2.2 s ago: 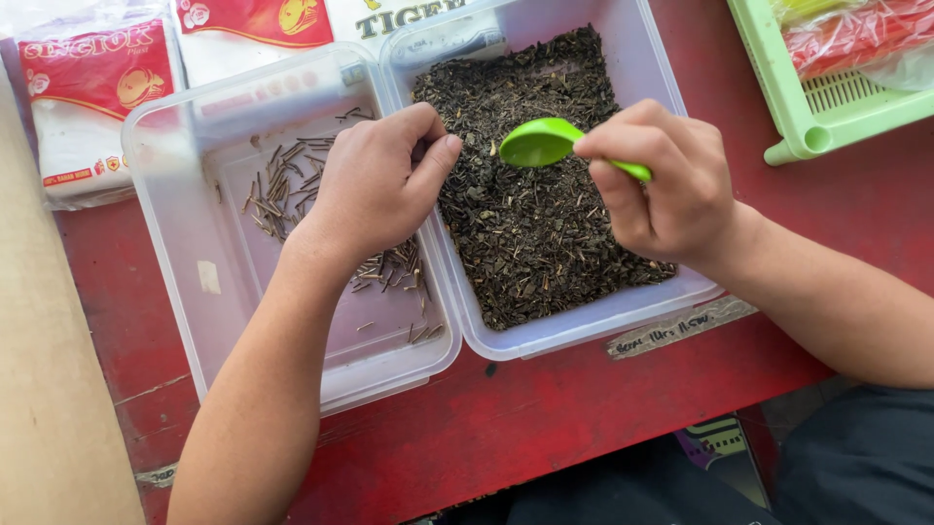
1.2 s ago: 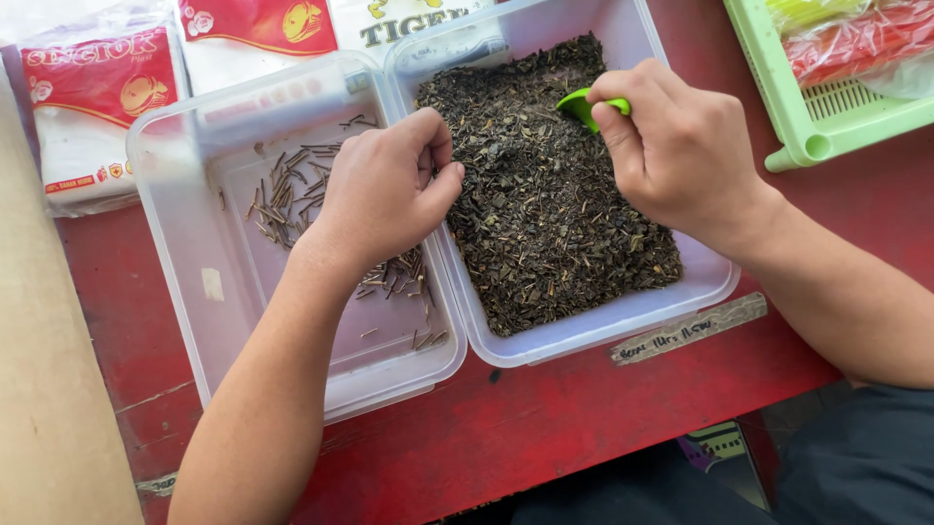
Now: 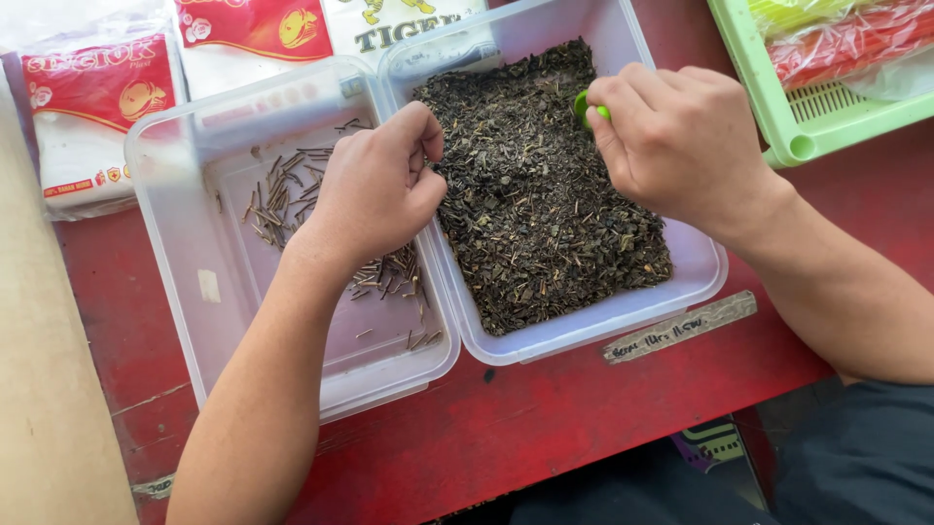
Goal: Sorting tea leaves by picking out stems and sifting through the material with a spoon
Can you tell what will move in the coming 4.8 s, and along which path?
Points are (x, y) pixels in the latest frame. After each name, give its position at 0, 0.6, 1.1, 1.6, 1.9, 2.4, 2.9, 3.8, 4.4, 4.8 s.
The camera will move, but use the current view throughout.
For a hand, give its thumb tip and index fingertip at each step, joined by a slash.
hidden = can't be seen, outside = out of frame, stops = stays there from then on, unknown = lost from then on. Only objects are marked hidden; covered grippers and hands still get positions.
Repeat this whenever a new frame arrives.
green plastic spoon: (588, 109) (587, 81) (599, 81) (587, 132) (576, 143) (590, 90) (593, 94) (599, 118) (587, 66) (605, 101)
right hand: (594, 106)/(599, 104) (601, 101)/(585, 91) (614, 85)/(611, 71) (591, 125)/(586, 120) (598, 150)/(582, 136) (597, 110)/(586, 102) (614, 100)/(605, 89) (614, 97)/(609, 96) (608, 88)/(596, 78) (622, 119)/(613, 109)

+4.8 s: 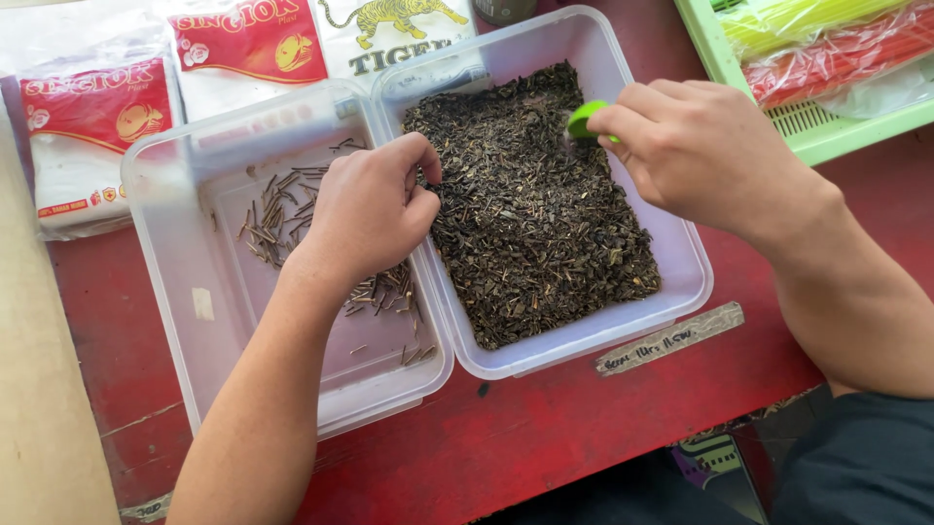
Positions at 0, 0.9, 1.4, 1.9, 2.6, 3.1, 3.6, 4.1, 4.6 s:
green plastic spoon: (591, 121) (593, 158) (597, 110) (625, 194) (600, 145) (569, 87) (541, 119) (557, 123) (527, 158)
left hand: (417, 199)/(429, 187) (415, 193)/(428, 168) (415, 195)/(429, 169) (414, 195)/(429, 171) (418, 196)/(431, 178) (417, 198)/(431, 182) (418, 197)/(432, 183) (428, 178)/(434, 181) (467, 192)/(436, 204)
right hand: (607, 138)/(598, 128) (613, 141)/(599, 144) (612, 115)/(612, 104) (627, 139)/(626, 157) (631, 117)/(622, 125) (605, 87)/(587, 76) (577, 116)/(555, 105) (608, 84)/(573, 101) (570, 135)/(538, 138)

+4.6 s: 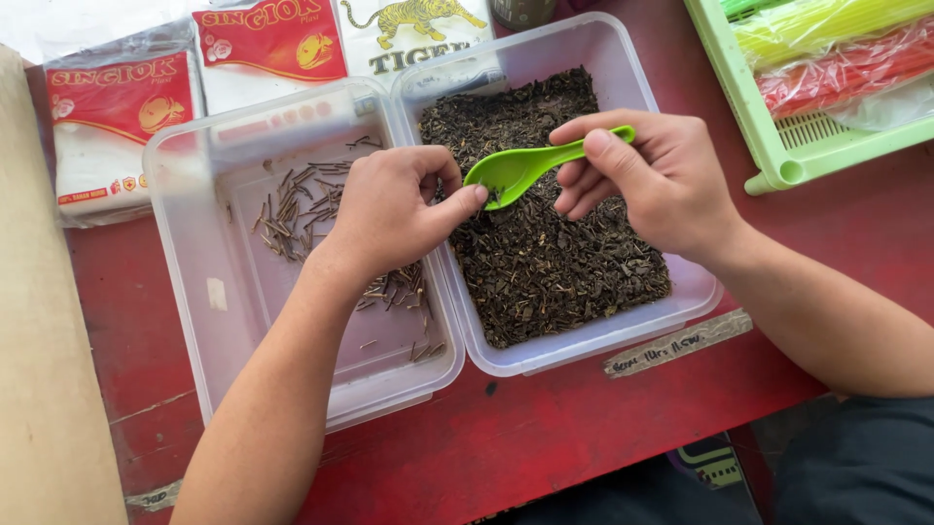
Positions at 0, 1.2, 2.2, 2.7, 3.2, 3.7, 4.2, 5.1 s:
green plastic spoon: (543, 160) (553, 146) (557, 139) (573, 126) (575, 148) (560, 182) (534, 192) (585, 168)
left hand: (481, 193)/(451, 204) (458, 172)/(443, 189) (460, 180)/(457, 192) (429, 184)/(417, 211) (402, 233)/(372, 255) (454, 207)/(421, 221) (444, 212)/(418, 221) (428, 214)/(409, 216)
right hand: (587, 139)/(554, 141) (603, 139)/(572, 129) (610, 141)/(579, 129) (625, 155)/(596, 135) (600, 166)/(596, 150) (567, 162)/(559, 160) (554, 199)/(531, 189) (603, 155)/(598, 148)

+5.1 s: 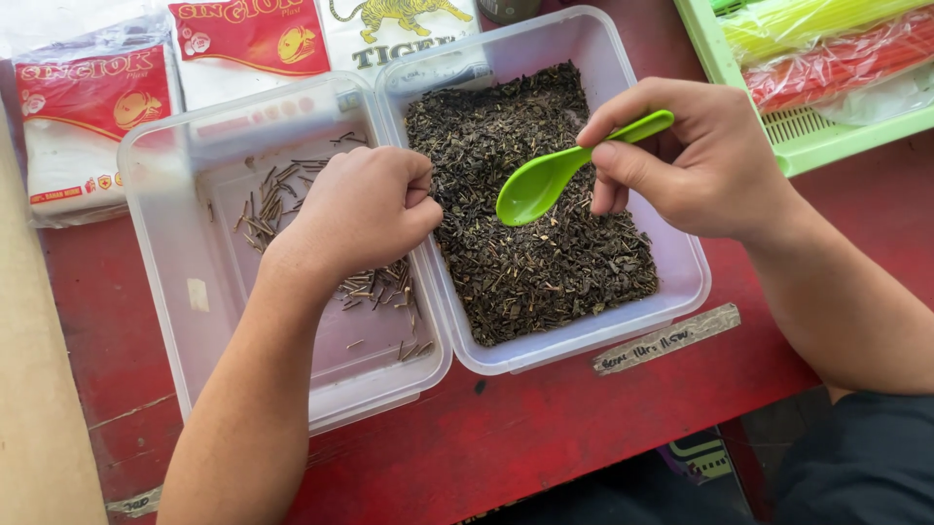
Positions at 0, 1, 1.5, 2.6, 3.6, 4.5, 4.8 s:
green plastic spoon: (572, 162) (575, 132) (554, 158) (542, 163) (531, 171) (548, 136) (570, 128)
left hand: (414, 211)/(394, 212) (412, 211)/(395, 215) (415, 210)/(397, 215) (478, 194)/(401, 219) (466, 214)/(425, 222) (459, 187)/(457, 182) (465, 191)/(462, 181)
right hand: (590, 149)/(584, 142) (600, 102)/(590, 105) (564, 153)/(567, 151) (563, 144)/(558, 146) (557, 156)/(548, 152) (573, 138)/(556, 138) (599, 137)/(581, 138)

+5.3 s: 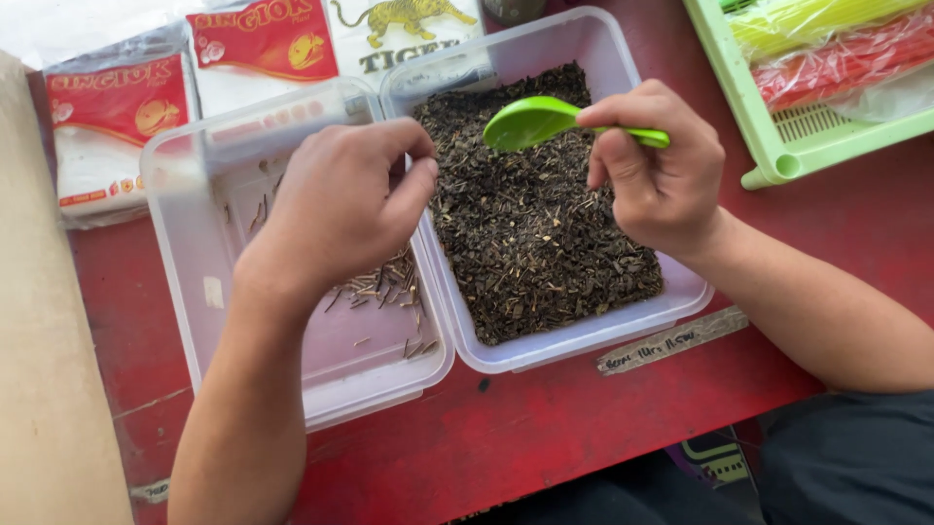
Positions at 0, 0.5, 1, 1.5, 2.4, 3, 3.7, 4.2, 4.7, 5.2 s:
green plastic spoon: (569, 120) (561, 141) (580, 131) (549, 153) (575, 265) (599, 238) (590, 181) (606, 151) (578, 235) (556, 228)
left hand: (427, 165)/(425, 175) (424, 197)/(380, 213) (334, 221)/(382, 208) (461, 200)/(436, 206) (434, 218)/(441, 209) (448, 187)/(444, 185) (444, 178)/(440, 175) (448, 189)/(445, 187) stops
right hand: (607, 131)/(587, 120) (604, 137)/(582, 131) (629, 133)/(607, 125) (564, 149)/(556, 139) (551, 230)/(581, 252) (582, 198)/(600, 221) (600, 147)/(607, 153) (616, 143)/(632, 136) (571, 200)/(581, 205) (563, 209)/(564, 204)

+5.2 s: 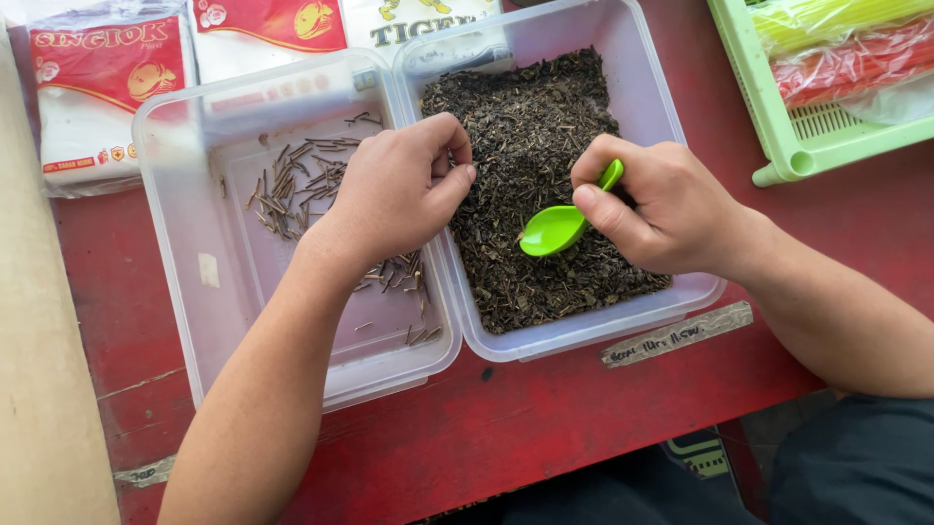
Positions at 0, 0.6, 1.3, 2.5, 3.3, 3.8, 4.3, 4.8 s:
green plastic spoon: (572, 216) (578, 206) (566, 208) (559, 192) (630, 74) (653, 91) (604, 130) (606, 141)
small brown tea stem: (521, 236) (508, 218) (507, 229) (485, 184) hidden hidden hidden hidden
left hand: (463, 174)/(459, 169) (472, 178)/(465, 174) (470, 178)/(463, 182) (478, 188)/(471, 197) (465, 182)/(460, 195) (450, 155)/(429, 183) (394, 153)/(391, 165) (338, 187)/(354, 182)
right hand: (581, 196)/(581, 191) (592, 183)/(595, 196) (584, 185)/(582, 198) (579, 196)/(574, 195) (676, 90)/(658, 76) (689, 59)/(673, 66) (644, 134)/(626, 125) (638, 163)/(628, 146)

